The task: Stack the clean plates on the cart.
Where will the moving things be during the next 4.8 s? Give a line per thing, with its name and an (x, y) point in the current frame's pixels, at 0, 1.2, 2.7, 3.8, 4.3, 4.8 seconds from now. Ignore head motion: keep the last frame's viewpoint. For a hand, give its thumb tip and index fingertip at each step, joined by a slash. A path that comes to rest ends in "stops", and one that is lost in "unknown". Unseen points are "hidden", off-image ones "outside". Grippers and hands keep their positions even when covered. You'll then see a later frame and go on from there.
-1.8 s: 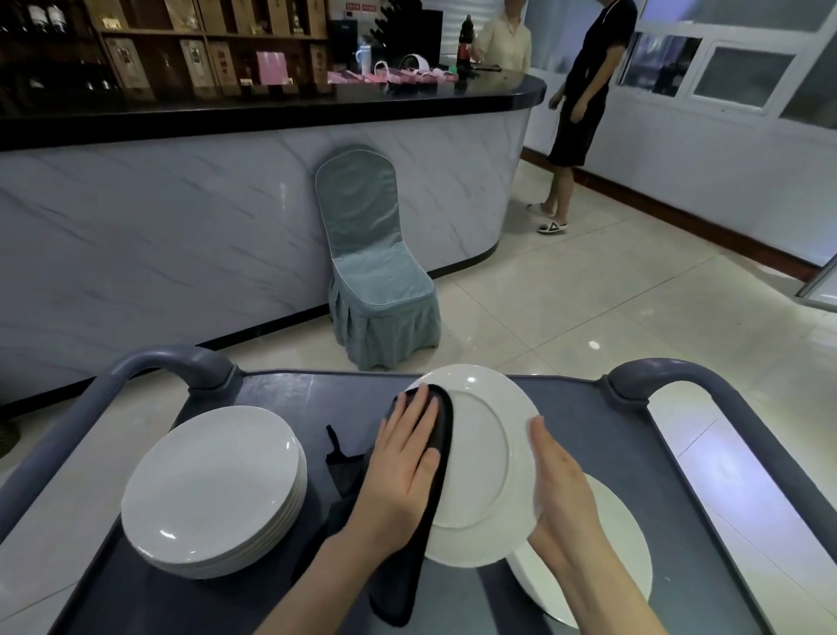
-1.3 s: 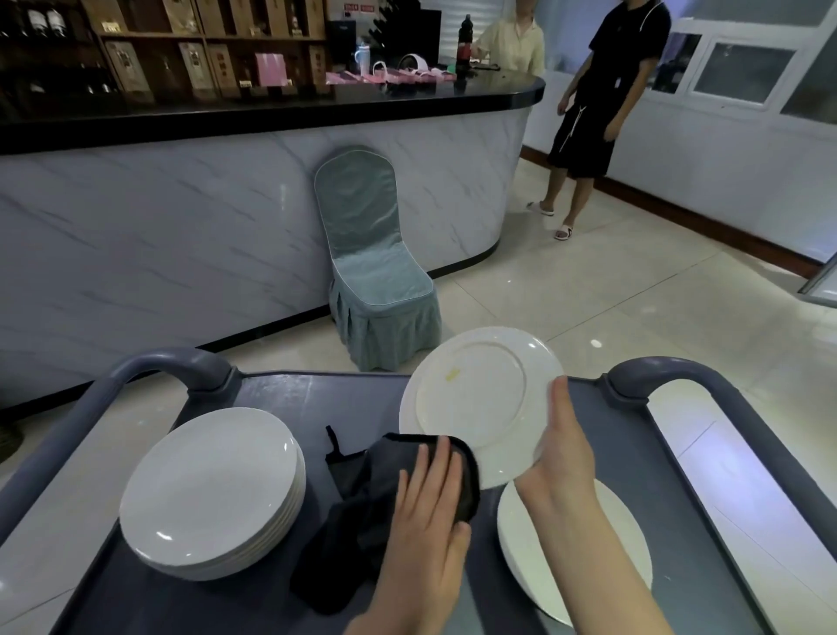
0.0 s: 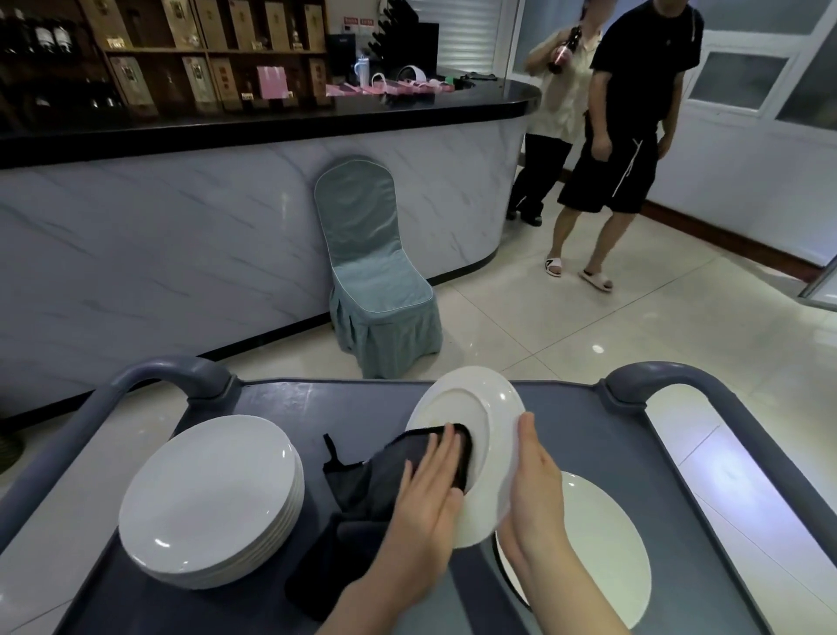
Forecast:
white plate: (467, 452) (463, 476) (224, 489) (203, 489) stops
white plate: (586, 550) (586, 550) (586, 550) (586, 550) (567, 553) (525, 519)
dark cloth: (369, 507) (353, 553) stops
left hand: (452, 485)/(458, 433) (391, 484)/(406, 470) (125, 521)/(113, 486) (496, 537)/(486, 511) (513, 575)/(508, 534) (444, 525)/(452, 513)
right hand: (520, 412)/(487, 422) (493, 444)/(479, 479) (283, 471)/(280, 453) (609, 550)/(613, 518) (639, 588)/(625, 552) (584, 509)/(580, 488)

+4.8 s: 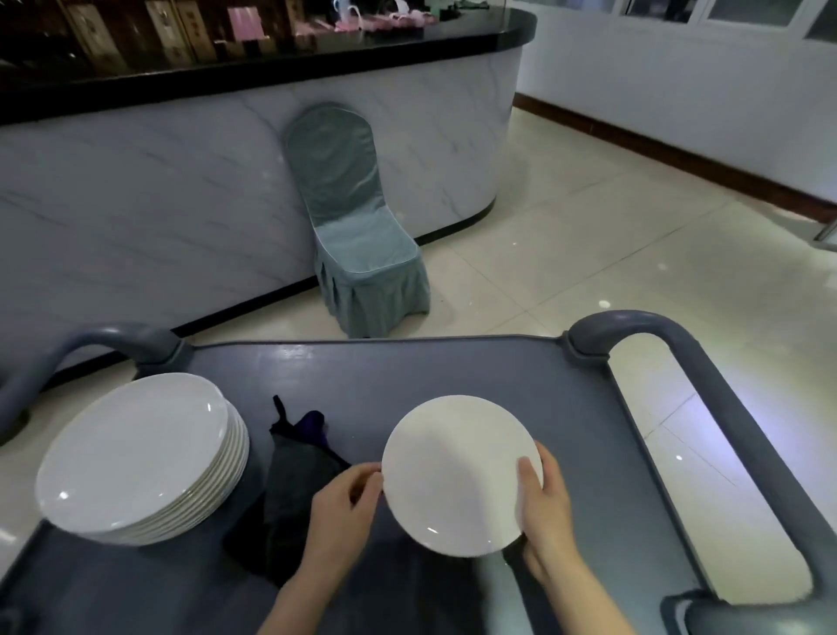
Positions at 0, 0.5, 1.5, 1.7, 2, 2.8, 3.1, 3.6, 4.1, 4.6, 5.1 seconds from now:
white plate: (462, 474) (422, 475) (412, 424) (410, 419) (400, 420) (416, 417) (387, 420) (415, 473) (397, 474) (394, 486) (377, 412)
dark cloth: (285, 500) (299, 492) (349, 485) (318, 479) (331, 474) (330, 489) (333, 472) (344, 471) (306, 484) (306, 497) (319, 486)
left hand: (377, 481)/(384, 470) (297, 463)/(303, 460) (385, 425)/(383, 375) (380, 486)/(401, 429) (399, 439)/(406, 385) (370, 459)/(376, 403) (424, 446)/(430, 390) (393, 389)/(381, 371) (361, 395)/(339, 401) (353, 405)/(342, 411) (299, 393)/(314, 415)
right hand: (523, 462)/(519, 442) (483, 451)/(468, 429) (458, 403)/(439, 390) (485, 391)/(464, 376) (454, 397)/(432, 384) (494, 381)/(474, 359) (449, 409)/(432, 393) (401, 392)/(386, 360) (405, 397)/(380, 377) (399, 402)/(367, 385) (429, 395)/(440, 379)

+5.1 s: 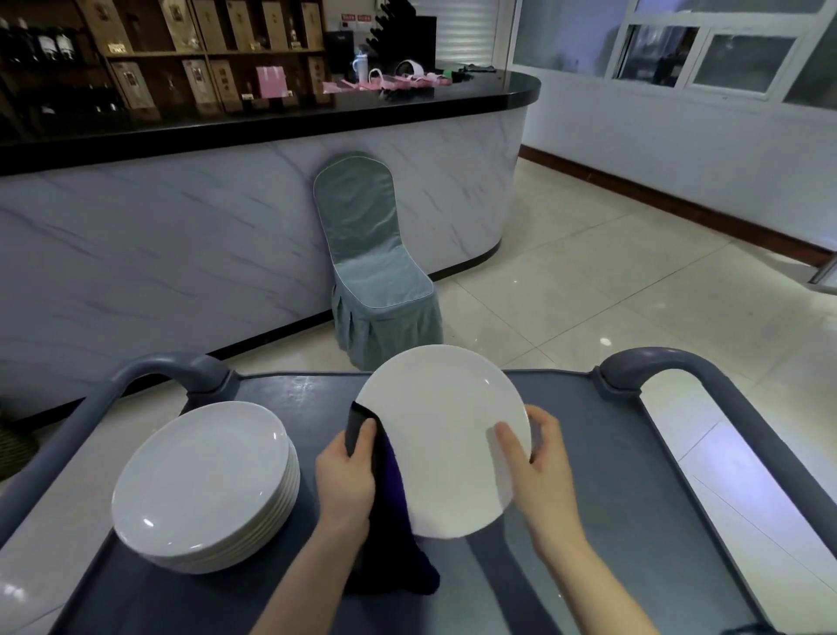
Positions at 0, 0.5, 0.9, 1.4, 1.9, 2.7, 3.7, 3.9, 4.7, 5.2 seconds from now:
white plate: (442, 440) (459, 481) (464, 521) (467, 532) (463, 494) (458, 491) (431, 448) (450, 508) (453, 488) (408, 437)
dark cloth: (385, 513) (386, 525) (384, 538) (381, 544) (370, 531) (369, 526) (366, 520) (363, 523) (360, 517) (369, 526)
left hand: (367, 421)/(380, 442) (390, 426)/(392, 450) (420, 440)/(411, 456) (416, 452)/(406, 463) (401, 426)/(393, 451) (393, 424)/(388, 442) (356, 413)/(364, 439) (416, 424)/(402, 443) (394, 415)/(389, 432) (338, 438)/(354, 446)
right hand: (498, 423)/(510, 407) (500, 409)/(510, 444) (469, 434)/(499, 469) (459, 439)/(493, 474) (479, 425)/(486, 450) (482, 410)/(511, 454) (483, 406)/(476, 418) (437, 416)/(454, 441) (452, 394)/(463, 424) (471, 429)/(462, 421)

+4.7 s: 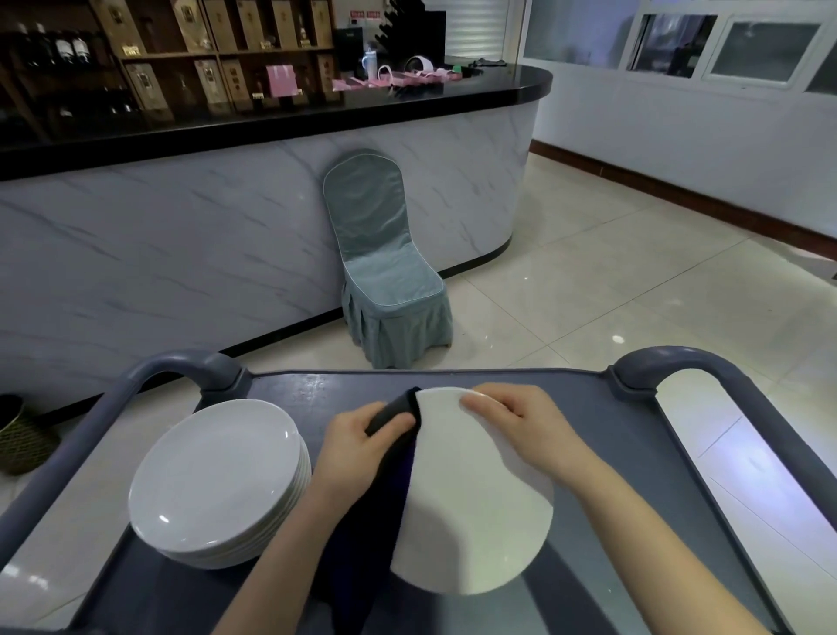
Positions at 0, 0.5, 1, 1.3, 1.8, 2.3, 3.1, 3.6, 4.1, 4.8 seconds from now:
white plate: (466, 490) (419, 437) (426, 432) (425, 431) (457, 438) (465, 457) (487, 424) (493, 414) (489, 425) (495, 461)
dark cloth: (371, 517) (380, 525) (350, 508) (370, 481) (386, 480) (391, 486) (375, 516) (393, 503) (399, 500) (403, 501)
left hand: (406, 415)/(401, 432) (349, 437)/(365, 445) (347, 397)/(362, 412) (357, 366)/(374, 368) (443, 410)/(433, 359) (438, 404)/(430, 358) (441, 472)/(429, 420) (486, 495)/(488, 433) (503, 507)/(515, 442) (493, 457)/(495, 405)
right hand: (464, 394)/(475, 424) (483, 430)/(474, 421) (482, 501)/(429, 471) (435, 469)/(411, 436) (469, 405)/(445, 397) (472, 412)/(450, 413) (542, 392)/(521, 386) (533, 394)/(517, 388) (519, 415)/(499, 415) (519, 429)/(497, 422)

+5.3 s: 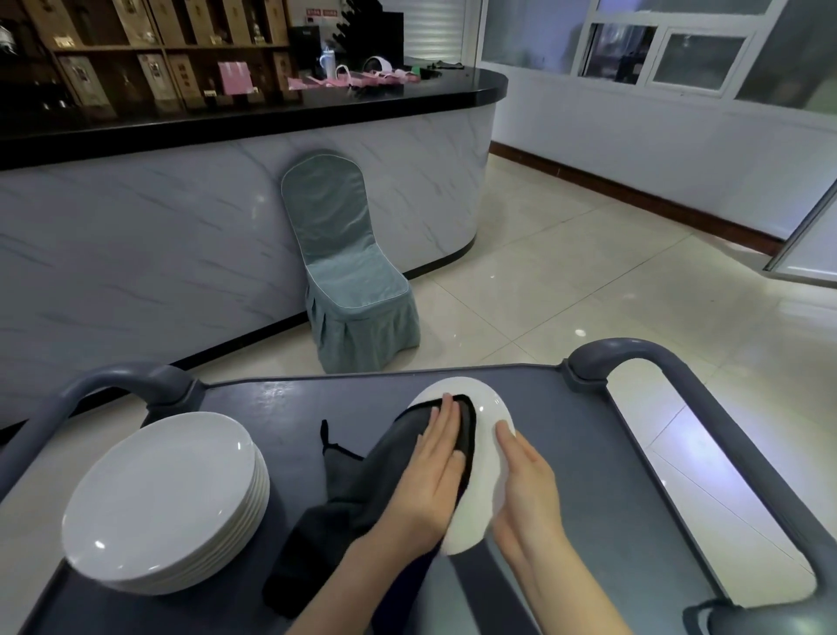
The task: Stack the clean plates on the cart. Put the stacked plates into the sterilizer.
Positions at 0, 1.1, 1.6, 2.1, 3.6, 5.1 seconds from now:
white plate: (464, 462) (338, 486) (206, 515) (171, 486) (149, 474) hidden
dark cloth: (366, 511) (329, 555) (329, 555) (329, 555) (329, 555) hidden
stack of white plates: (166, 504) (166, 504) (166, 504) (166, 504) (155, 479) hidden
left hand: (453, 453)/(453, 406) (275, 473)/(277, 456) (123, 537)/(99, 502) (110, 499)/(71, 467) (86, 499)/(79, 445) unknown
right hand: (492, 424)/(468, 421) (324, 563)/(297, 524) (264, 461)/(273, 428) (228, 454)/(243, 414) (206, 453)/(229, 408) unknown

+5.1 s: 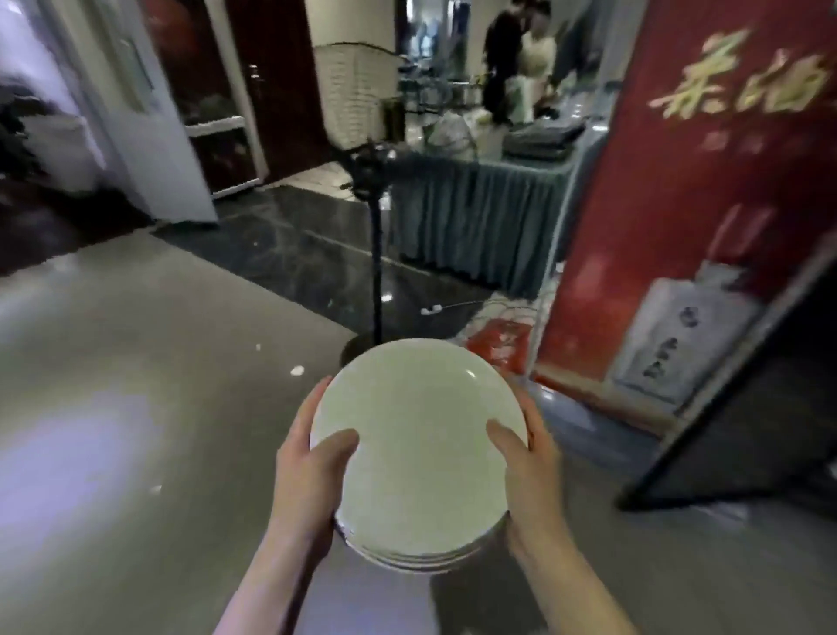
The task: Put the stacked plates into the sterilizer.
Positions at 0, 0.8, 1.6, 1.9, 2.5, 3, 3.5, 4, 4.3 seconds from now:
white plate: (418, 445) outside outside outside outside outside outside outside outside
stack of white plates: (418, 456) outside outside outside outside outside outside outside outside
left hand: (352, 445)/(340, 380) outside outside outside outside outside outside outside outside
right hand: (486, 424)/(495, 381) outside outside outside outside outside outside outside outside

